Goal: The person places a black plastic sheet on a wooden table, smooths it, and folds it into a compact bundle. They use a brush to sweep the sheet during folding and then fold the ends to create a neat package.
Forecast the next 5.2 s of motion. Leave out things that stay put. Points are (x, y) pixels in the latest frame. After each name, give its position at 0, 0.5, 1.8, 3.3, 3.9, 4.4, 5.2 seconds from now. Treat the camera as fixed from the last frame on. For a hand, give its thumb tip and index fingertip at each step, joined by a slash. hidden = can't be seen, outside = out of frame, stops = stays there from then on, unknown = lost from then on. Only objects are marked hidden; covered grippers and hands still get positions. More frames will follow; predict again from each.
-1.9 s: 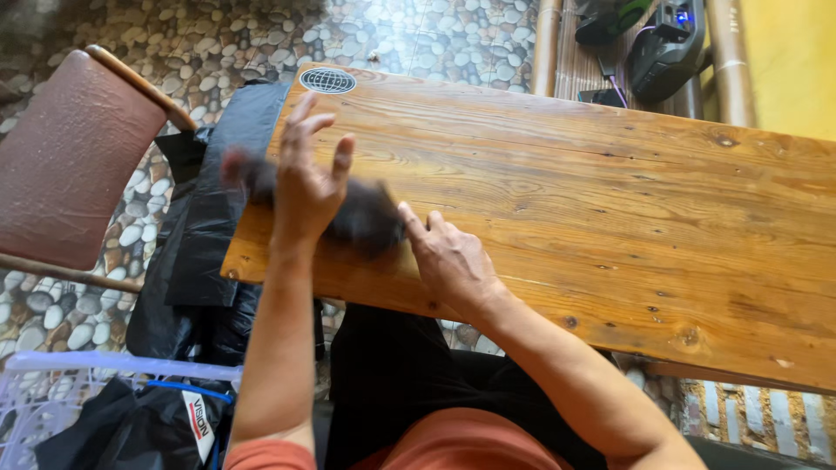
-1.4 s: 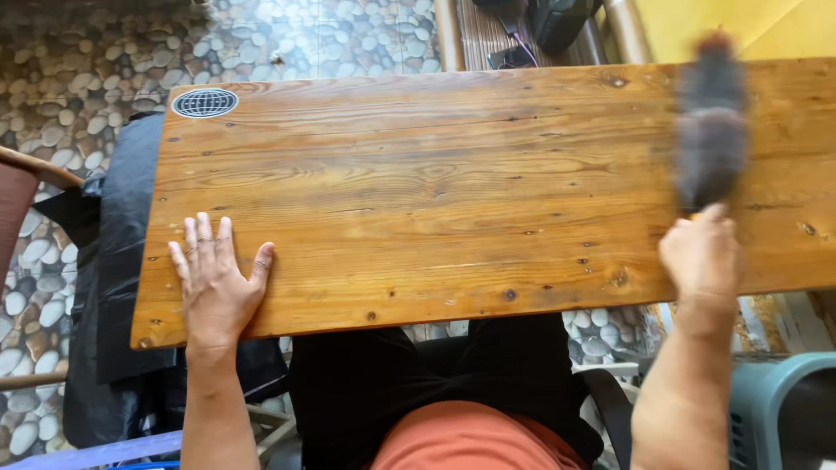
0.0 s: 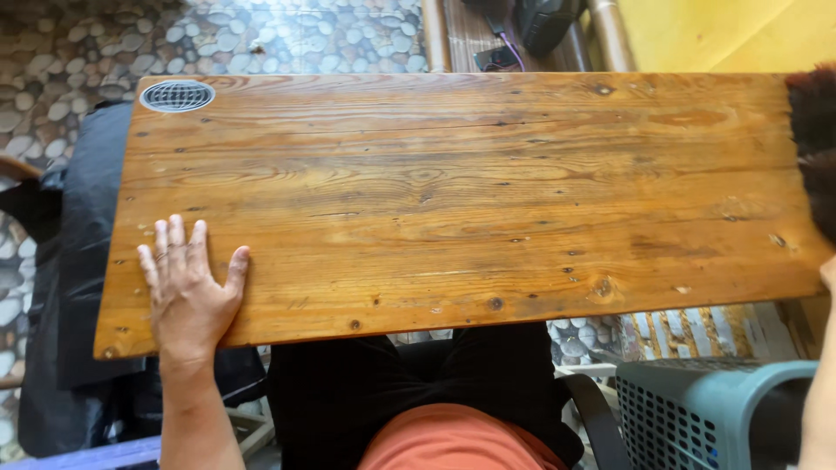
black plastic sheet: (86, 215) (86, 215) (114, 256) (60, 276) outside outside (341, 249)
left hand: (245, 255)/(199, 222) (249, 257)/(200, 233) (113, 345)/(135, 368) (38, 385)/(23, 384) outside unknown

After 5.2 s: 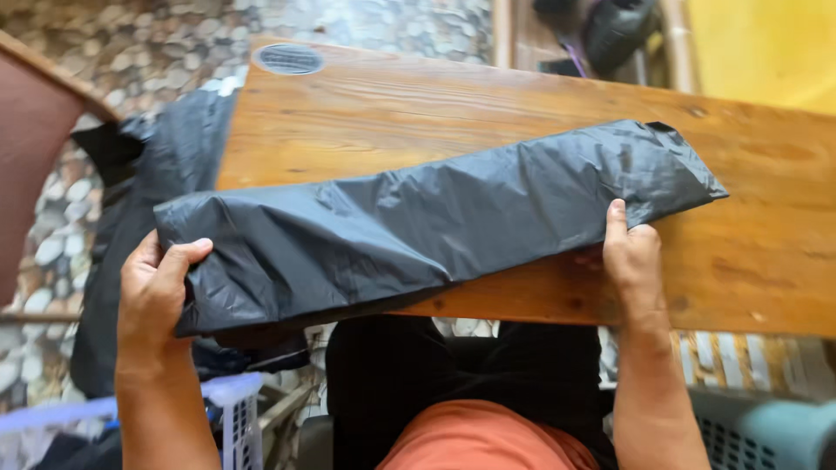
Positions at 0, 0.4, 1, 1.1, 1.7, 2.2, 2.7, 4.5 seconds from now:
black plastic sheet: (431, 228) (526, 248) (541, 165) (540, 168) (553, 141) (541, 153) (557, 162) (570, 168)
left hand: (202, 245)/(201, 237) (301, 144)/(311, 132) (360, 99)/(336, 94) (365, 103)/(324, 92) (386, 55)/(368, 57) (373, 52)/(341, 62) (406, 88)/(414, 73) (433, 195)/(396, 139)
right hand: (614, 203)/(592, 251) (775, 198)/(781, 220) (776, 101)/(764, 110) (779, 106)/(768, 117) (737, 95)/(795, 101) (738, 122)/(775, 128) (722, 131)/(725, 107) (813, 209)/outside

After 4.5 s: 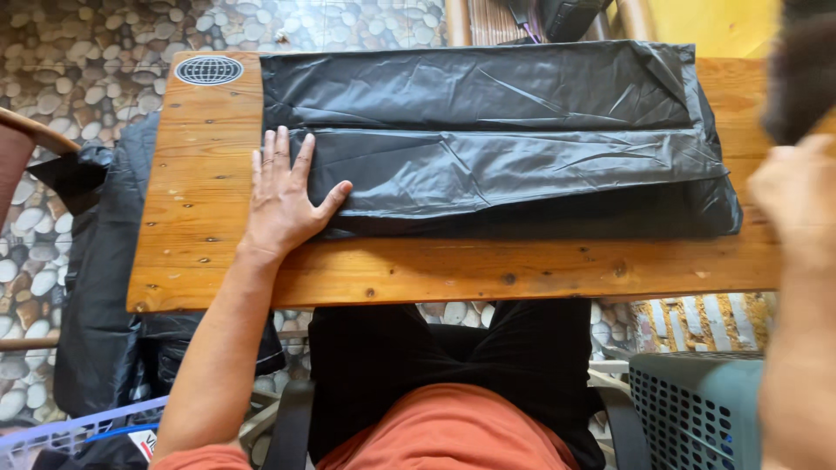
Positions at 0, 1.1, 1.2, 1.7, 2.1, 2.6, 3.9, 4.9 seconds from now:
feather duster with orange handle: (802, 89) (652, 160) (641, 147) (597, 168) (661, 173) (702, 189) (676, 287) (515, 402)
left hand: (350, 188)/(310, 138) (324, 183)/(296, 139) (324, 183)/(296, 138) (321, 182)/(295, 138) (318, 182)/(291, 139) (338, 189)/(327, 148) (474, 97)/(460, 92) (497, 184)/(476, 176)
right hand: (721, 162)/(757, 123) (619, 230)/(635, 205) (599, 240)/(614, 211) (609, 255)/(614, 216) (597, 268)/(609, 238) (669, 262)/(667, 256) (580, 346)/(567, 358) outside

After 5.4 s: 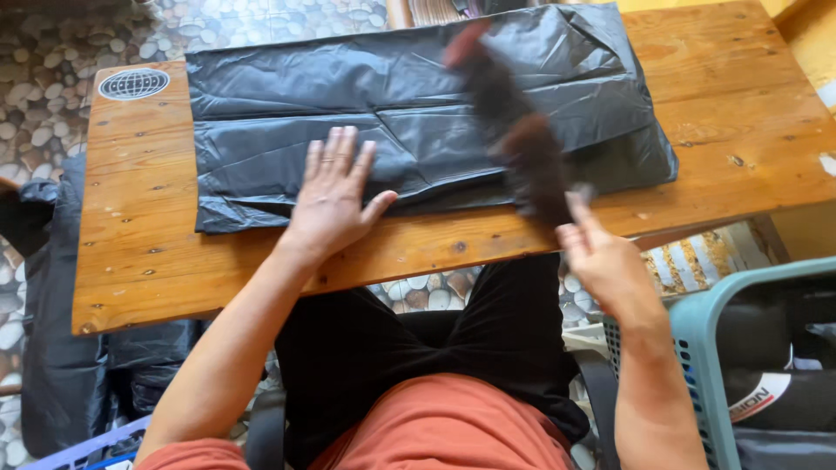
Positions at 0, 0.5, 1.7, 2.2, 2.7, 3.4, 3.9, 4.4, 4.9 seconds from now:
feather duster with orange handle: (529, 154) (327, 219) (722, 87) (734, 88) stops
black plastic sheet: (425, 120) (425, 120) (425, 120) (425, 120) (435, 113) (432, 118) (437, 137) (416, 38) (435, 117)
left hand: (393, 193)/(369, 147) (286, 180)/(236, 151) (292, 172)/(228, 143) (277, 166)/(214, 141) (249, 133)/(187, 122) (240, 130)/(237, 121) (243, 182)/(236, 169) (203, 104)/(177, 94) (220, 144)/(251, 149)
right hand: (569, 231)/(575, 200) (414, 277)/(399, 232) (710, 147)/(726, 147) (639, 49)/(693, 31) (593, 113)/(645, 58) (608, 101)/(611, 92) (621, 121)/(621, 110) (689, 65)/(652, 54) (631, 92)/(625, 64)

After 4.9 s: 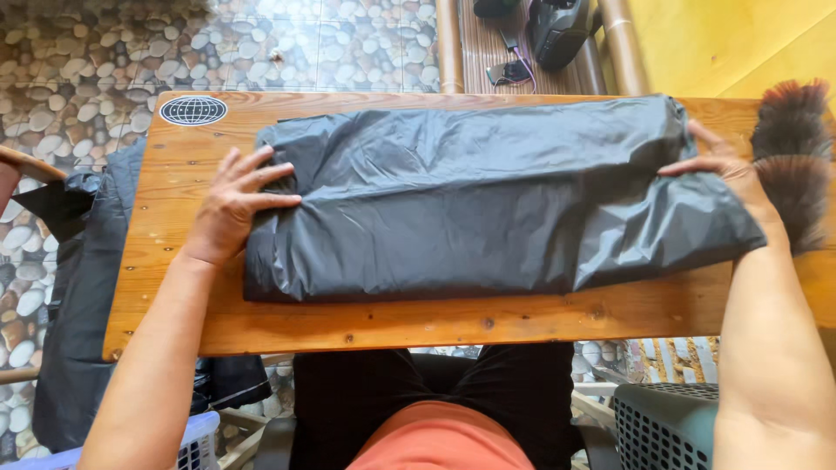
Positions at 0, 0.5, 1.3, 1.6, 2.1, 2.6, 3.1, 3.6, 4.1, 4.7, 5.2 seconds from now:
feather duster with orange handle: (793, 185) (793, 185) (793, 185) (793, 185) (780, 161) (455, 198) (609, 205) (404, 229) (525, 186) (803, 174) (818, 184)
black plastic sheet: (483, 198) (492, 197) (492, 197) (492, 197) (492, 197) (492, 197) (492, 197) (492, 197) (492, 197) (492, 197) (510, 202)
left hand: (265, 189)/(295, 197) (342, 185)/(320, 138) (326, 187)/(304, 147) (300, 183)/(284, 154) (304, 191)/(288, 163) (306, 188)/(291, 159) (341, 216)/(320, 171) (322, 207)/(299, 167) (328, 208)/(307, 168) (326, 205)/(308, 167) (322, 162)/(287, 170)
right hand: (680, 184)/(678, 156) (582, 136)/(587, 106) (676, 166)/(691, 148) (776, 226)/outside (755, 241)/(780, 217) (480, 297)/(485, 249) (616, 289)/(622, 252) (471, 324)/(463, 281) (551, 280)/(555, 242) (792, 239)/(816, 243) (734, 156)/(758, 161)

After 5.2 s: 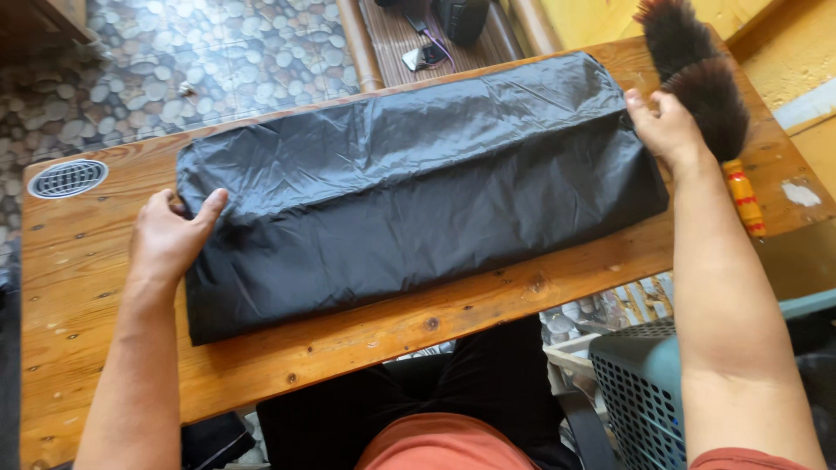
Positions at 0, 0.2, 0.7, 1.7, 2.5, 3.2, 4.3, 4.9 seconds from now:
feather duster with orange handle: (712, 111) (712, 111) (712, 111) (712, 111) (712, 111) (712, 111) (368, 238) (467, 208)
black plastic sheet: (421, 193) (421, 195) (424, 197) (400, 158) (391, 187) stops
left hand: (224, 196)/(191, 213) (230, 191)/(220, 209) (224, 196)/(225, 190) (160, 238)/(168, 229) (326, 254)/(309, 206) (297, 308)/(266, 242) (276, 312)/(231, 271) (272, 313)/(217, 274)
right hand: (631, 95)/(658, 94) (594, 102)/(598, 121) (600, 109)/(597, 112) (655, 109)/(634, 99) (439, 184)/(435, 148) (673, 133)/(703, 108) (415, 313)/(415, 262) (464, 305)/(463, 258)

